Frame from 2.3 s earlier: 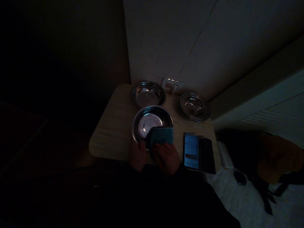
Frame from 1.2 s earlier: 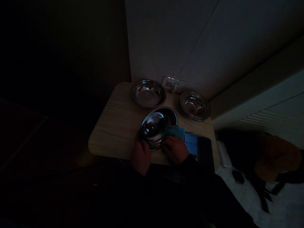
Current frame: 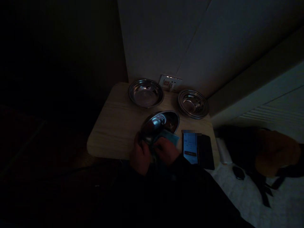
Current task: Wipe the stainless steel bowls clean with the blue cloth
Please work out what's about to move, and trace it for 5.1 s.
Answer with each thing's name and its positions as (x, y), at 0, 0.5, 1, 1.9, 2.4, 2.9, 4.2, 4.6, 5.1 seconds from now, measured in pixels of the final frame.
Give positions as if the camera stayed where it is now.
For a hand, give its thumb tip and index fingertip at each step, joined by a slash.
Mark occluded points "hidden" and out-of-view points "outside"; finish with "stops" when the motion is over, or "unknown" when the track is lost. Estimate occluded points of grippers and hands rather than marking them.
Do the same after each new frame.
stainless steel bowl: (159, 130) (160, 129) (159, 129) (159, 129) (156, 129) (151, 127) (150, 128) (151, 128) (152, 130)
blue cloth: (165, 140) (174, 136) (166, 140) (171, 138) (160, 141) (183, 128) (158, 138) (171, 132) (163, 137)
left hand: (144, 140)/(138, 136) (144, 140)/(137, 135) (144, 140)/(137, 136) (144, 141)/(138, 137) (142, 141)/(139, 138) (138, 138)/(135, 134) stops
right hand: (159, 146)/(157, 146) (160, 145)/(158, 146) (160, 146)/(157, 146) (160, 145)/(156, 145) (150, 147)/(148, 147) (177, 134)/(175, 133) (143, 152)/(144, 152) (164, 148)/(161, 146) (155, 154)/(153, 151)

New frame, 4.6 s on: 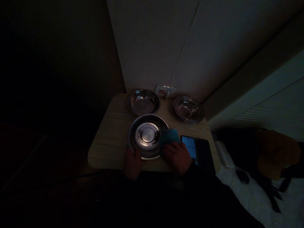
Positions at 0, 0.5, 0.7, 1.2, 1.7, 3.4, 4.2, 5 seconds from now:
stainless steel bowl: (149, 136) (150, 138) (152, 138) (152, 139) (152, 139) (152, 144) stops
blue cloth: (169, 139) (161, 145) (172, 138) (175, 133) (154, 153) (176, 150) (144, 151) (145, 149)
left hand: (136, 148)/(137, 145) (136, 148)/(137, 146) (138, 147)/(137, 142) (138, 146)/(137, 142) (138, 145)/(139, 143) (127, 141)/(127, 141) (133, 141)/(135, 137) (133, 139)/(137, 135)
right hand: (162, 156)/(160, 154) (153, 162)/(151, 160) (167, 153)/(163, 149) (177, 143)/(173, 139) (155, 156)/(150, 154) (180, 145)/(181, 140) (149, 150)/(145, 144) (145, 146)/(143, 143)

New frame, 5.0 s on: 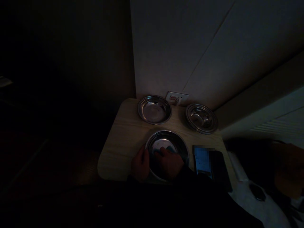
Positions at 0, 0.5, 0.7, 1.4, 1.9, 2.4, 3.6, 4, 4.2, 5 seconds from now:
stainless steel bowl: (167, 155) (166, 150) (167, 152) (166, 152) (165, 148) (167, 152) (169, 153) (169, 151) stops
blue cloth: (157, 160) (155, 152) (156, 157) (155, 156) (154, 149) (156, 160) (158, 160) (158, 157) (160, 156) (158, 152)
right hand: (158, 157)/(155, 153) (156, 151)/(154, 150) (154, 154)/(154, 153) (154, 152)/(153, 151) (154, 151)/(154, 150) (155, 155)/(154, 154) (158, 155)/(156, 154) (159, 156)/(157, 155) (165, 156)/(157, 148) (158, 153)/(155, 153)

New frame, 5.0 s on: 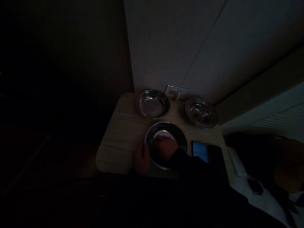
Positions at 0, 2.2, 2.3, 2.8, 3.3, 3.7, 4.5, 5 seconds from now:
blue cloth: (156, 147) (150, 156) (154, 159) (168, 158) (172, 159) (186, 155) (164, 156) (176, 154)
right hand: (155, 148)/(153, 148) (152, 159)/(148, 156) (155, 165)/(151, 165) (160, 172)/(156, 168) (159, 167)/(154, 161) (168, 165)/(163, 156) (160, 166)/(156, 159) (165, 170)/(158, 159)

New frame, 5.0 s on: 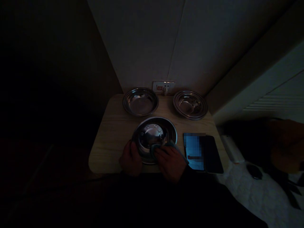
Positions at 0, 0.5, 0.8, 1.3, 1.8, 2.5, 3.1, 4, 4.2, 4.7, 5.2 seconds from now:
stainless steel bowl: (154, 140) (154, 140) (153, 139) (152, 139) (154, 138) (155, 140) (152, 138) (150, 137) (150, 137) (149, 136) (146, 135)
blue cloth: (166, 148) (168, 147) (163, 147) (164, 146) (165, 146) (159, 147) (166, 146) (154, 147) (155, 145) stops
left hand: (132, 144)/(132, 140) (132, 143)/(132, 140) (131, 144)/(130, 139) (130, 143)/(131, 139) (132, 139)/(132, 136) (132, 146)/(131, 140) (131, 143)/(130, 140) (128, 141)/(128, 139) (129, 142)/(129, 139) (127, 142)/(127, 139) (124, 144)/(124, 139)
right hand: (155, 164)/(148, 154) (155, 161)/(150, 153) (152, 163)/(146, 154) (152, 161)/(145, 152) (155, 162)/(148, 153) (149, 162)/(143, 152) (152, 163)/(147, 155) (144, 161)/(139, 151) (145, 160)/(140, 150) (144, 157)/(139, 148) (145, 157)/(140, 149)

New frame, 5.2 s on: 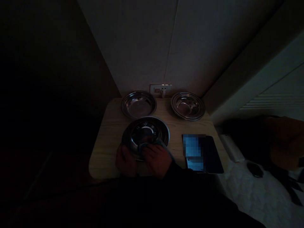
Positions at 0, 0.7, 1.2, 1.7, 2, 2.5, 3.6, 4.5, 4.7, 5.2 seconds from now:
stainless steel bowl: (145, 138) (149, 137) (150, 137) (150, 137) (149, 137) (149, 139) (150, 140) stops
blue cloth: (155, 146) (162, 143) (162, 142) (165, 141) (147, 147) (149, 147) (156, 153) (154, 149) (159, 147) (155, 148)
left hand: (123, 148)/(123, 143) (127, 146)/(127, 141) (128, 145)/(129, 141) (128, 146)/(129, 140) (127, 145)/(127, 140) (125, 145)/(127, 141) (126, 144)/(128, 141) (134, 149)/(133, 149) (132, 148)/(131, 148) (128, 146)/(132, 145)
right hand: (145, 160)/(140, 152) (150, 157)/(145, 151) (150, 158)/(146, 152) (153, 157)/(149, 152) (143, 160)/(138, 152) (143, 162)/(138, 153) (148, 169)/(140, 161) (147, 163)/(141, 154) (151, 164)/(145, 155) (150, 161)/(143, 155)

